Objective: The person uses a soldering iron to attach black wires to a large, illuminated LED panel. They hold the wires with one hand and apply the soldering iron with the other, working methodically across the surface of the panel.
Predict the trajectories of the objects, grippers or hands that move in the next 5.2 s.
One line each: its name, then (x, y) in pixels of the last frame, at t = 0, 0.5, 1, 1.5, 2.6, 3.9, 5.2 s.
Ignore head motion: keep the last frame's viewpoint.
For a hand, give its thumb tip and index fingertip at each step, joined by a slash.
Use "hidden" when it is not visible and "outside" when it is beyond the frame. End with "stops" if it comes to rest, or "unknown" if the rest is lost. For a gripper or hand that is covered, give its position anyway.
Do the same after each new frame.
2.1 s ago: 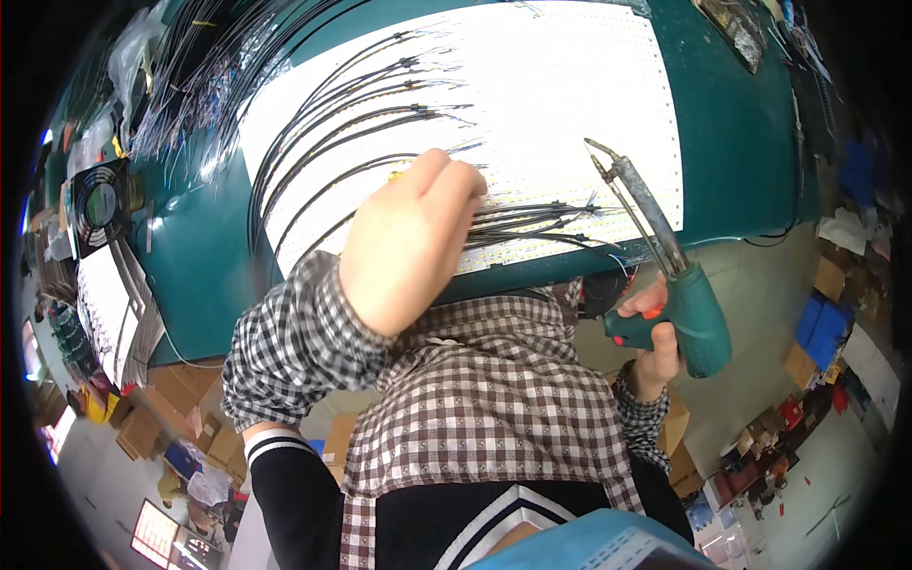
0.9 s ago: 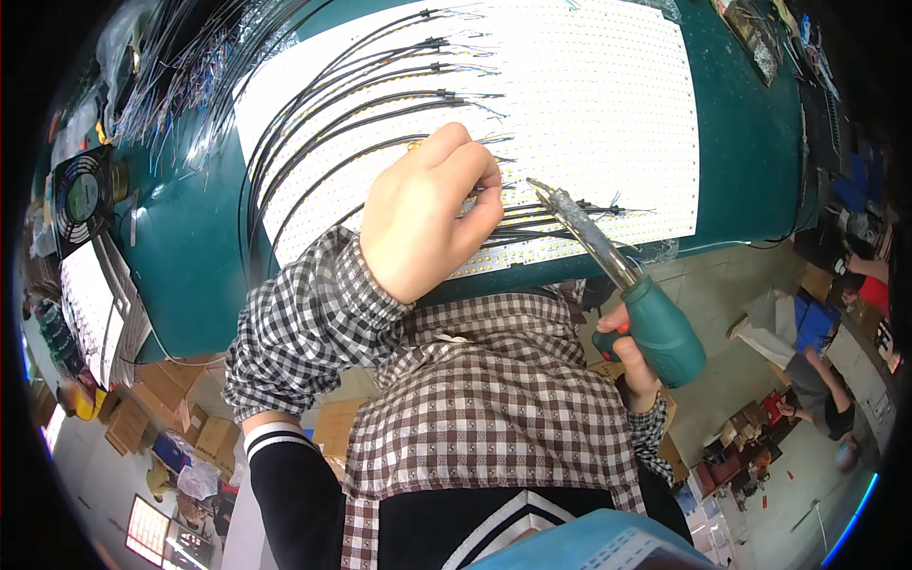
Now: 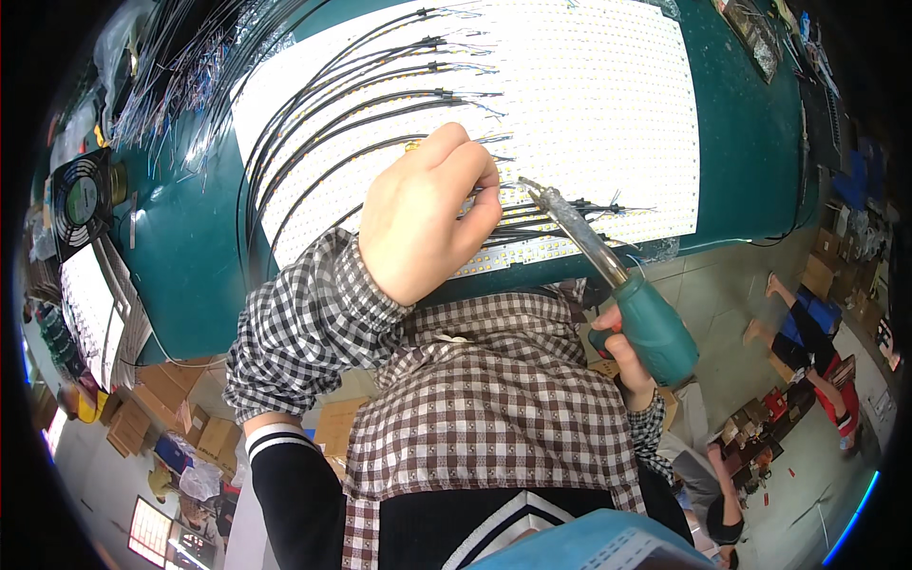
green-handled soldering gun: (628, 288) (642, 287) (645, 286) (637, 288) (624, 284) (680, 279) (703, 286)
black cable with thin leads: hidden hidden hidden hidden hidden (494, 232) (480, 190)
left hand: (483, 190)/(480, 186) (482, 197)/(487, 192) (489, 188)/(485, 181) (491, 186)/(490, 181) (492, 189)/(485, 182) (504, 243)/(507, 234) (510, 200)/(511, 191)
right hand: (586, 339)/(613, 284) (600, 335)/(623, 281) (604, 335)/(626, 279) (599, 339)/(615, 289) (583, 337)/(611, 282) (649, 327)/(647, 274) (674, 340)/(671, 270)

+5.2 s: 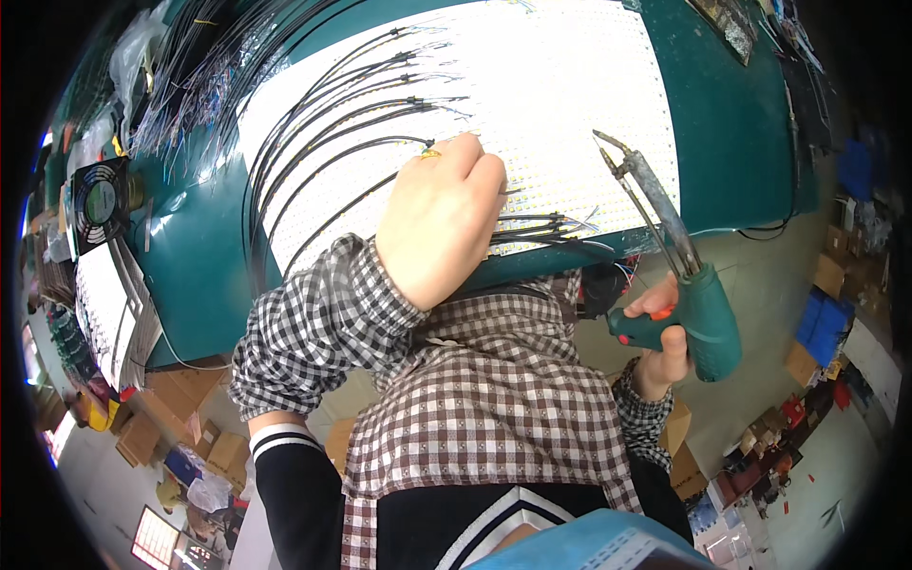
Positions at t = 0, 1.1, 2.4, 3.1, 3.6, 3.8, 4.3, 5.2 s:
green-handled soldering gun: (695, 276) (638, 294) (641, 293) (642, 292) (642, 290) (631, 292) (629, 280) (640, 289)
black cable with thin leads: (463, 190) (461, 214) (442, 214) (435, 215) (433, 221) hidden hidden (447, 214)
left hand: (493, 198)/(491, 189) (472, 200)/(466, 197) (464, 201)/(461, 196) (469, 202)/(464, 196) (463, 213)/(465, 203) (461, 221)/(459, 208) (454, 209)/(454, 203) (467, 203)/(461, 201)
right hand: (667, 333)/(663, 263) (598, 349)/(610, 305) (600, 343)/(611, 307) (601, 341)/(612, 302) (601, 341)/(611, 301) (593, 340)/(611, 297) (591, 323)/(613, 282) (596, 339)/(613, 295)

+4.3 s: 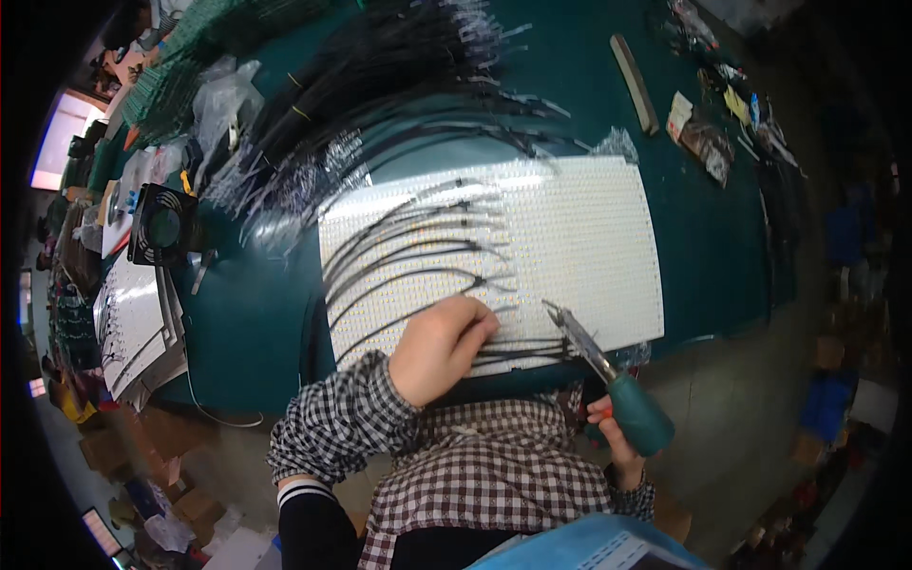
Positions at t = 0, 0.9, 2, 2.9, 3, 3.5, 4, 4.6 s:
green-handled soldering gun: (620, 385) (628, 391) (609, 397) (603, 398) (604, 400) (616, 397) stops
right hand: (588, 421)/(607, 388) (592, 432)/(606, 398) (575, 440)/(598, 400) (571, 440)/(595, 399) (572, 441)/(597, 399) (578, 441)/(600, 402) stops

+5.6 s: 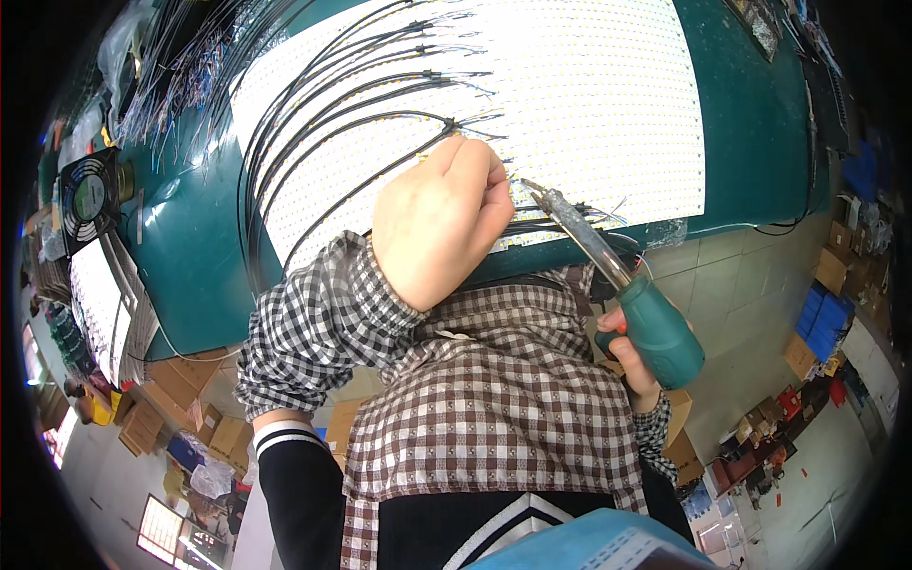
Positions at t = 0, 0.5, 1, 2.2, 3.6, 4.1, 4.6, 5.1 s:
green-handled soldering gun: (634, 289) (632, 289) (637, 290) (687, 283) (672, 292) (647, 302) (629, 302) (624, 300)
black cable with thin leads: (476, 191) (477, 191) hidden (365, 240) stops
black cable with thin leads: hidden hidden hidden (534, 229) (472, 220) (475, 221) stops
right hand: (591, 340)/(616, 292) (590, 340)/(613, 296) (593, 339)/(611, 305) (653, 333)/(653, 275) (641, 345)/(645, 285) (603, 354)/(618, 314) (591, 354)/(612, 311) (587, 350)/(617, 296)

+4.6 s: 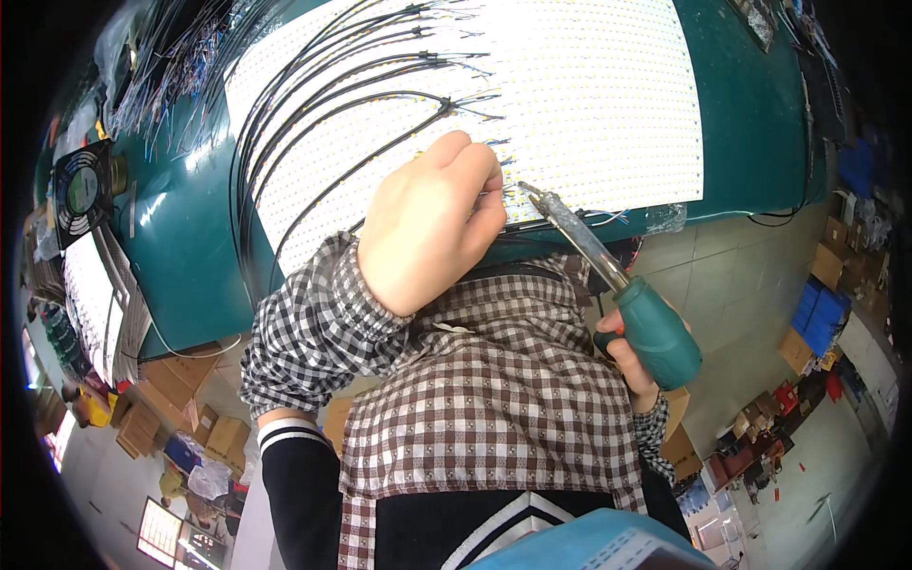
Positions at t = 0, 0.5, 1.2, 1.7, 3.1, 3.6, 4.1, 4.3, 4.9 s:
green-handled soldering gun: (630, 291) (625, 289) (645, 285) (645, 288) (628, 289) (652, 289) (692, 284) (693, 280) (708, 283)
black cable with thin leads: (476, 202) (476, 202) (461, 207) (475, 204) (482, 206) (481, 207) (427, 193) stops
black cable with thin leads: hidden hidden hidden hidden hidden hidden (583, 214) (585, 217) (558, 199)
left hand: (482, 193)/(482, 189) (483, 192)/(483, 187) (492, 210)/(499, 192) (490, 188)/(486, 185) (493, 187)/(492, 184) (493, 187)/(489, 184) (576, 206)/(581, 199) (578, 213)/(583, 204) (548, 203)/(558, 192)
right hand: (592, 344)/(613, 301) (588, 340)/(617, 285) (602, 336)/(624, 283) (604, 340)/(622, 290) (589, 340)/(610, 298) (608, 339)/(621, 304) (659, 334)/(660, 273) (663, 331)/(662, 271) (675, 334)/(676, 271)

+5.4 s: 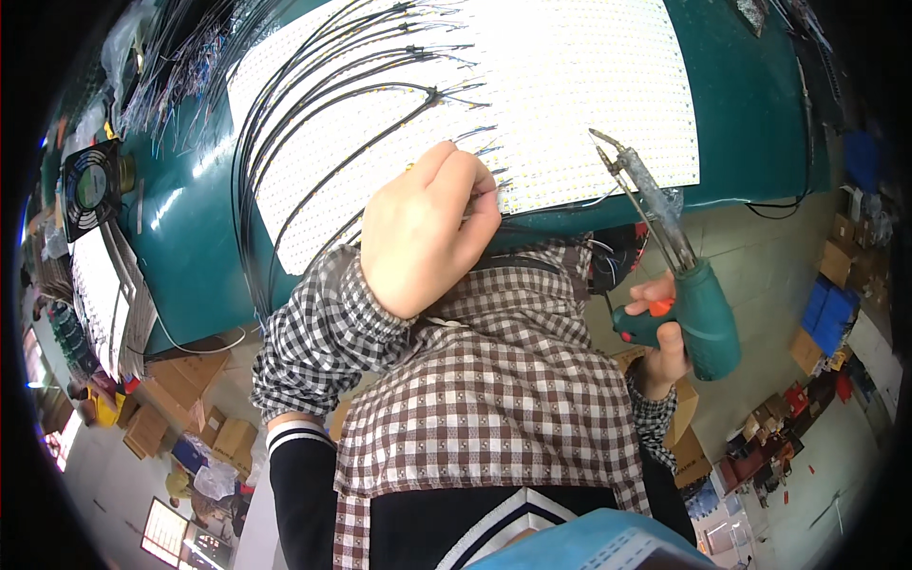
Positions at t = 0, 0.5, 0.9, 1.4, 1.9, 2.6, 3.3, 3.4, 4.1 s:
green-handled soldering gun: (693, 272) (660, 290) (643, 297) (644, 295) (630, 298) (621, 295) (634, 295) stops
right hand: (660, 331)/(655, 271) (623, 344)/(634, 296) (603, 349)/(612, 314) (603, 347)/(616, 303) (590, 350)/(608, 311) (583, 349)/(611, 292) (593, 348)/(617, 291) (594, 350)/(617, 293) (593, 350)/(605, 317)

